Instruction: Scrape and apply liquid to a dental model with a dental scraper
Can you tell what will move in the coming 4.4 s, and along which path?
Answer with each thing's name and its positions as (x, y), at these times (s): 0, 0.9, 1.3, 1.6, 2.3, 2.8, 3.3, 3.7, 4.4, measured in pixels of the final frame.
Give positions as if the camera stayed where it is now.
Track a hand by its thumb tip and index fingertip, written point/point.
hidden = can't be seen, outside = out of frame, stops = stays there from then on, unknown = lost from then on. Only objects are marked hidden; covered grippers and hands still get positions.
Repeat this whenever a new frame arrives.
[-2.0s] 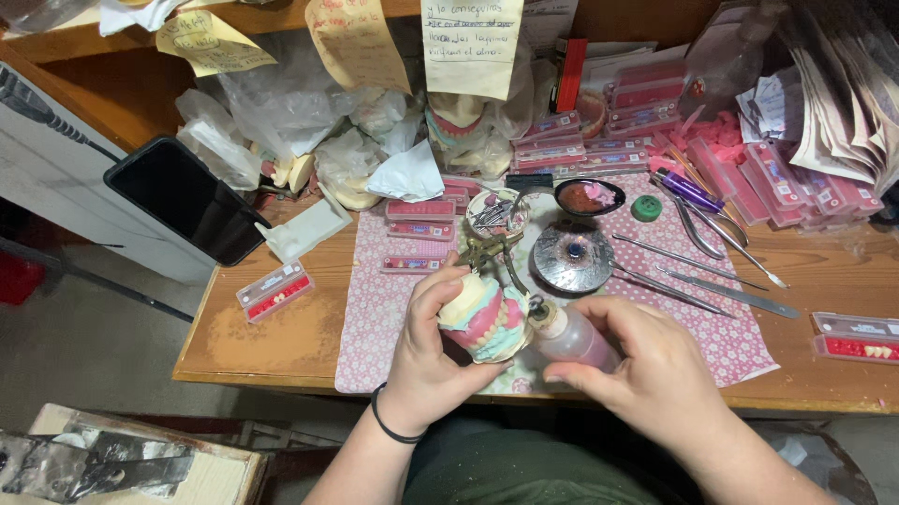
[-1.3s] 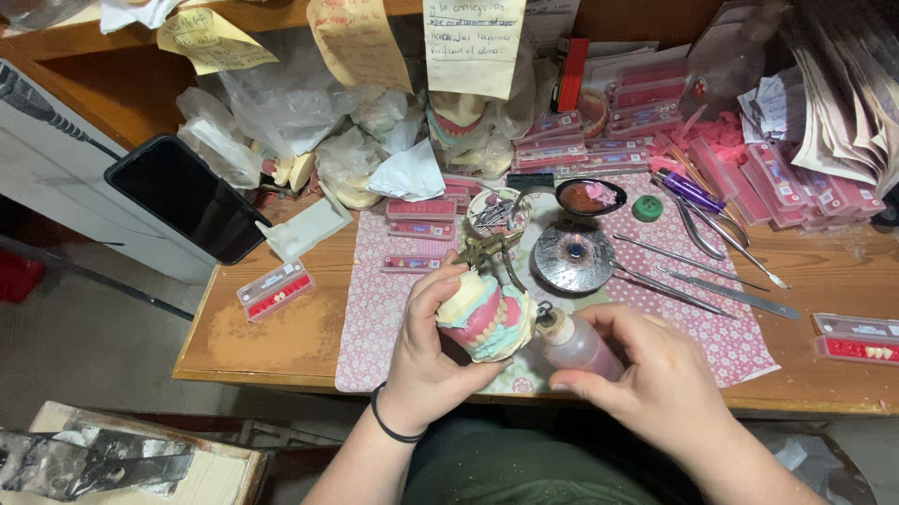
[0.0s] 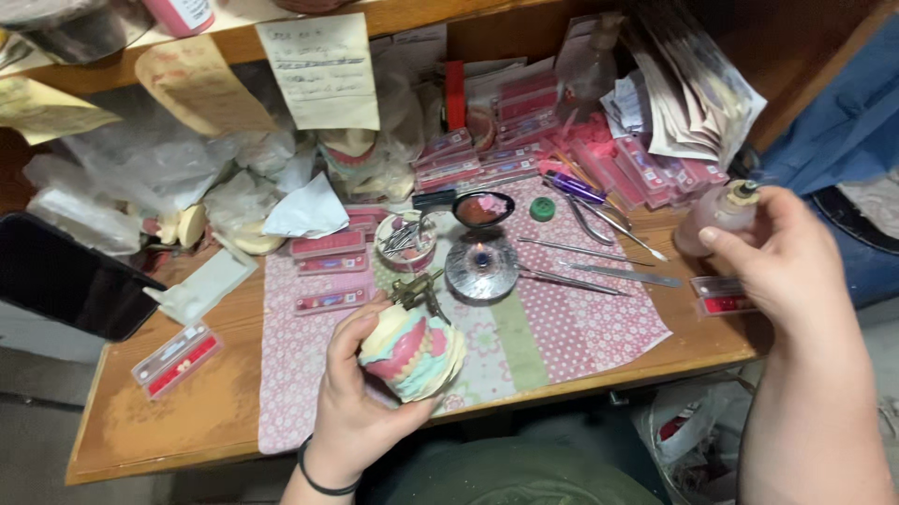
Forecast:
pointed metal wax tool: (573, 282) (570, 279) (558, 257) (559, 254) (565, 226) (564, 222) (548, 241) (462, 283) (418, 309)
right hand: (707, 236)/(731, 206) (584, 286)/(550, 279) (542, 255)/(528, 245) (567, 249)/(535, 245) (585, 217)/(566, 216) (591, 210)/(571, 215) (576, 231)/(560, 235) (513, 268)/(500, 278) (496, 297)/(487, 301)

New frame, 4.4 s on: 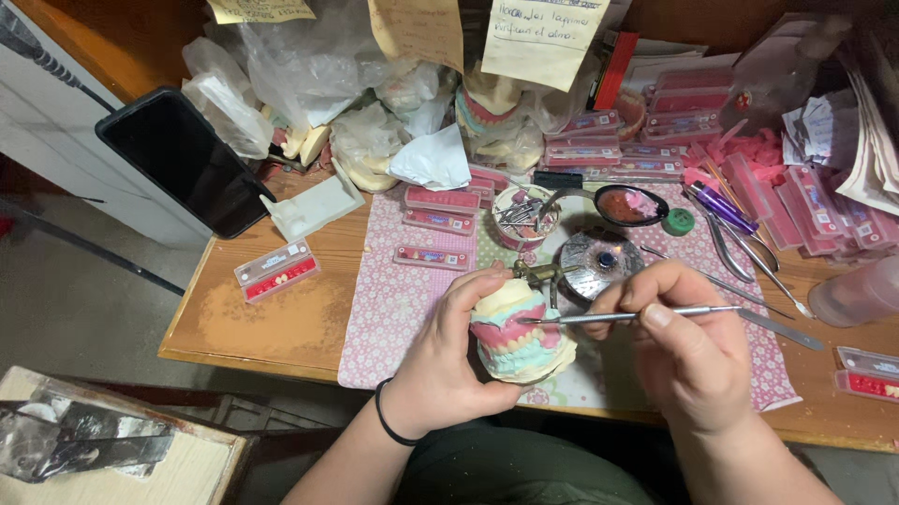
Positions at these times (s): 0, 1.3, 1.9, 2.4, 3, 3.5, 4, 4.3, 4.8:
dental model on articulator: (520, 330) (519, 336) (516, 333) (518, 327) (545, 331) (545, 330) (552, 330) stops
translucent pink torch bottle with nozzle: (860, 292) (860, 292) (860, 292) (860, 292) (707, 328) (634, 346) (629, 352) (640, 341) (678, 338)
pointed metal wax tool: (629, 316) (763, 251) (712, 314) (703, 314) stops
left hand: (517, 381)/(501, 282) (531, 378)/(505, 289) (531, 393)/(497, 280) (516, 374)/(490, 268) (548, 390)/(532, 278) (547, 402)/(536, 268) (556, 401)/(543, 263) (562, 406)/(544, 269) (549, 403)/(523, 276)
right hand: (651, 313)/(632, 312) (761, 240)/(742, 237) (698, 318)/(692, 303) (880, 295)/outside (669, 349)/(726, 301) (596, 388)/(636, 320) (589, 389)/(629, 324) (601, 378)/(645, 316) (643, 369)/(683, 317)

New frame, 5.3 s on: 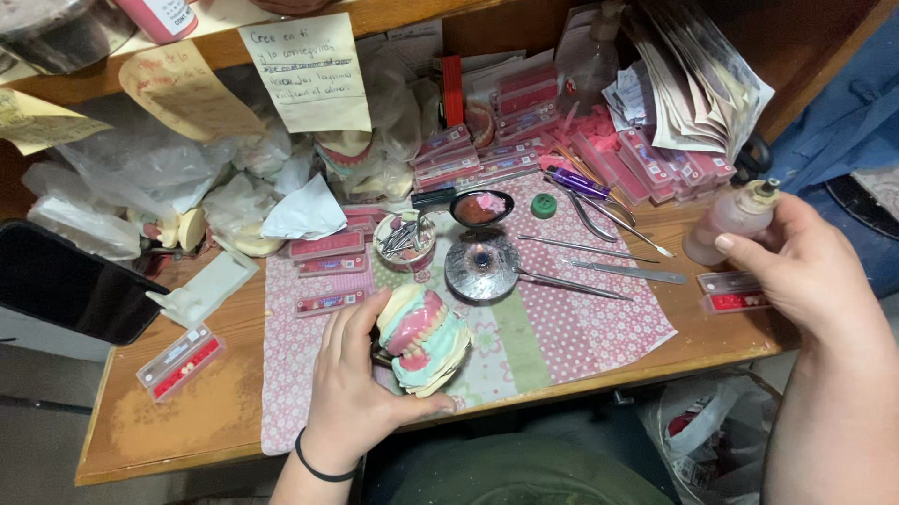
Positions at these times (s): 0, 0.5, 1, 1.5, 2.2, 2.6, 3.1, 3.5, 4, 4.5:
translucent pink torch bottle with nozzle: (730, 224) (713, 230) stops
long double-ended metal dental scraper: (587, 248) (590, 248) (595, 212) (560, 309) (550, 324) (552, 317) (555, 335) (543, 350) (542, 349) (563, 291)
right hand: (722, 242)/(728, 209) (625, 261)/(623, 254) (633, 262)/(616, 230) (492, 325)/(506, 315) (478, 328)/(490, 326) (476, 329)/(489, 330) (477, 337)/(485, 339) (477, 335)/(477, 344) (477, 332)/(477, 342) (486, 314)/(500, 309)

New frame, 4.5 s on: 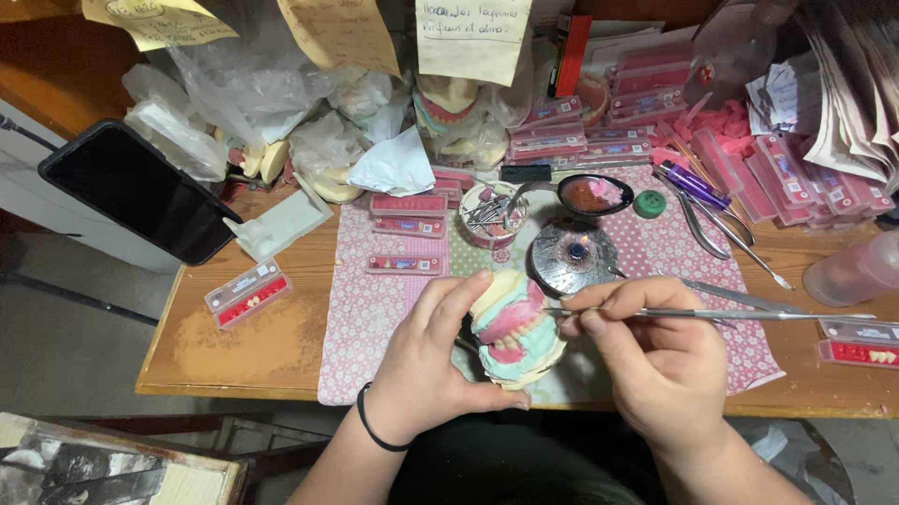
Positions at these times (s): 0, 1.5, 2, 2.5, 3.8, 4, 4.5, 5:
long double-ended metal dental scraper: (716, 314) (705, 289) (711, 322) (720, 316) (711, 298) (709, 302) (708, 340) (709, 342)
left hand: (524, 405)/(482, 278) (526, 405)/(487, 278) (526, 409)/(487, 276) (532, 401)/(488, 273) (534, 405)/(498, 262) stops
right hand: (594, 317)/(615, 316) (592, 312)/(612, 309) (585, 323)/(604, 323) (596, 319)/(615, 322) (597, 306)/(620, 305) (592, 307)/(611, 309) (595, 321)/(599, 329) (596, 316)/(600, 332)

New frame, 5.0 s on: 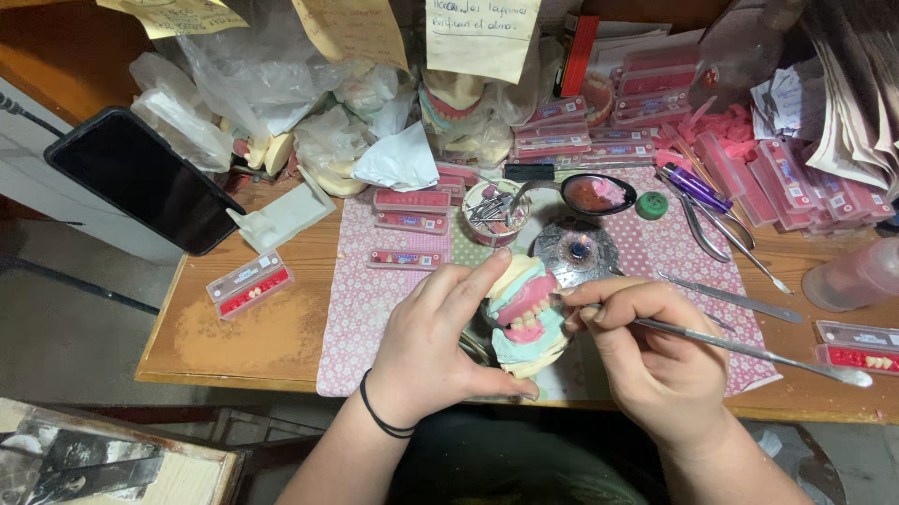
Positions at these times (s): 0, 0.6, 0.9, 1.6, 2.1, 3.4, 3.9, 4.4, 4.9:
long double-ended metal dental scraper: (709, 339) (721, 292) (713, 294) (717, 288) (704, 262) (692, 260) (756, 185) (722, 129) (749, 292)
right hand: (598, 312)/(601, 327) (611, 297)/(634, 299) (602, 301)/(621, 303) (605, 301)/(620, 306) (604, 290)/(628, 282) (602, 287)/(624, 281) (684, 200)/(715, 188) (661, 175)/(661, 171) (629, 293)/(644, 289)

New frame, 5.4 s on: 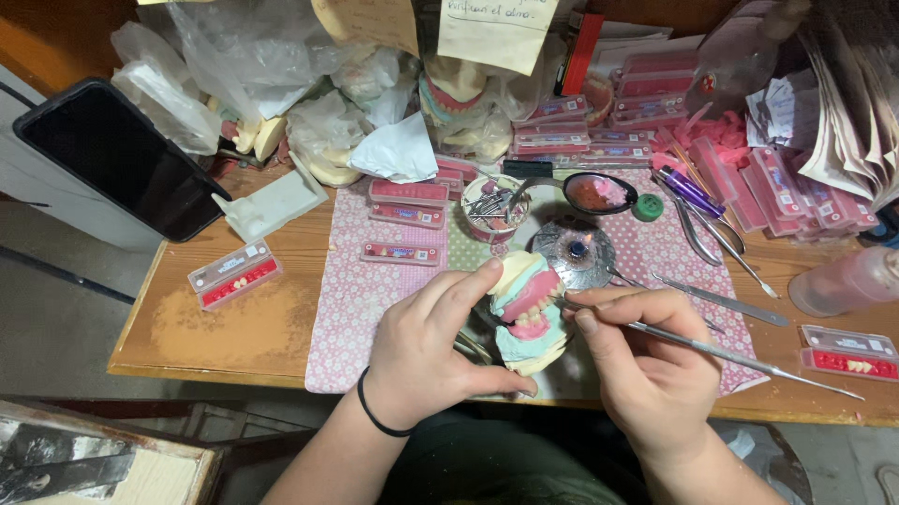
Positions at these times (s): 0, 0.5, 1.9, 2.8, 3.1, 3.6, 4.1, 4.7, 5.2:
long double-ended metal dental scraper: (708, 349) (708, 343) (715, 331) (722, 306) (720, 346) (703, 363) (715, 346) (699, 364) (704, 323)
right hand: (588, 317)/(605, 320) (590, 321)/(599, 324) (589, 309)/(598, 318) (594, 304)/(611, 307) (583, 318)/(598, 320) (579, 321)/(588, 330) (586, 326)/(596, 330) (588, 320)/(589, 330) (587, 313)/(600, 316)

